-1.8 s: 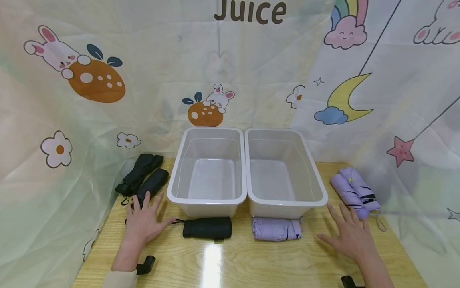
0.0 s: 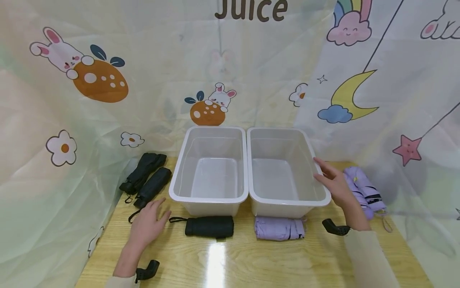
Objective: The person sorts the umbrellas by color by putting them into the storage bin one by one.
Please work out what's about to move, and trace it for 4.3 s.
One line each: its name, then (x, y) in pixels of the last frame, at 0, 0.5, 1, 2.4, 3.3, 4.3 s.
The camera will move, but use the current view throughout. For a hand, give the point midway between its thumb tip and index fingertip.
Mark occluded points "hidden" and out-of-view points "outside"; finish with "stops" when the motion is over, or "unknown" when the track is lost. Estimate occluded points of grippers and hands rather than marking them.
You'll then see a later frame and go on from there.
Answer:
black folded umbrella: (152, 187) (154, 185) (154, 185) (147, 154) (206, 138) (219, 154)
left hand: (168, 205) (161, 187) (161, 180) (160, 149) (218, 141) (230, 157)

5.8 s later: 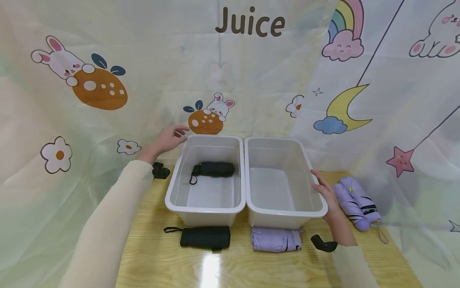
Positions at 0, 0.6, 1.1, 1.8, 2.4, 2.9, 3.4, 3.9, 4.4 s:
loosely folded black umbrella: (138, 181) (138, 181) (140, 177) (144, 172) (173, 145) (210, 152) (214, 162) (214, 171) (217, 176)
left hand: (189, 135) (142, 157) (144, 172) (147, 168) (179, 144) (218, 151) (223, 162) (222, 172) (224, 177)

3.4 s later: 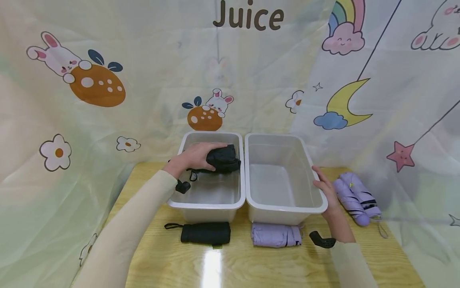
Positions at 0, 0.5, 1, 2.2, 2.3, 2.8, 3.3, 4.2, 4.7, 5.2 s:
loosely folded black umbrella: (213, 158) (213, 168) (217, 173) (213, 181) stops
black folded umbrella: (206, 234) (206, 234) (206, 234) (206, 234) (206, 234) (206, 234) (206, 235) (208, 240) (204, 245) (202, 240)
left hand: (222, 159) (222, 168) (224, 173) (223, 166) (223, 165) (213, 187) (215, 240) (219, 244) (215, 247) (212, 243)

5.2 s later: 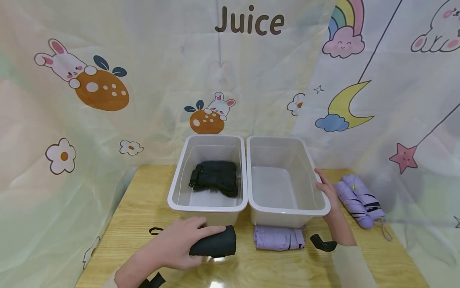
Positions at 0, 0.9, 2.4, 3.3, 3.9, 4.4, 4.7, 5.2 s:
black folded umbrella: (205, 242) (203, 167) (218, 166) stops
left hand: (215, 245) (212, 166) (226, 166) (227, 167) (210, 145) (180, 155) (185, 165) (185, 163)

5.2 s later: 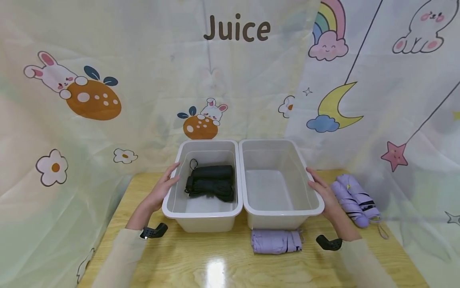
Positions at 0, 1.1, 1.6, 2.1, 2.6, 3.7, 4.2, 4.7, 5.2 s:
lavender folded umbrella: (350, 204) (345, 202) (340, 205) (344, 197) (338, 170) (278, 152) (267, 157) (262, 166) (261, 168)
right hand: (312, 174) (337, 191) (331, 194) (334, 188) (324, 164) (269, 150) (258, 157) (253, 166) (253, 169)

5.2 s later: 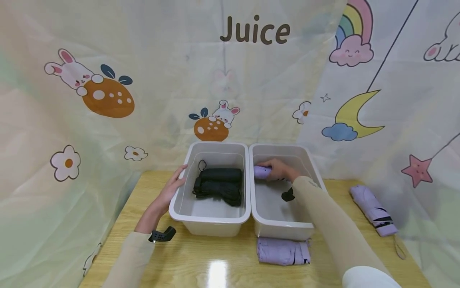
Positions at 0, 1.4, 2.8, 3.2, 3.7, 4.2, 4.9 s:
lavender folded umbrella: (374, 210) (374, 210) (373, 210) (373, 209) (371, 211) (366, 199) (329, 175)
right hand: (264, 174) (272, 169) (364, 196) (368, 197) (365, 199) (353, 187) (313, 168)

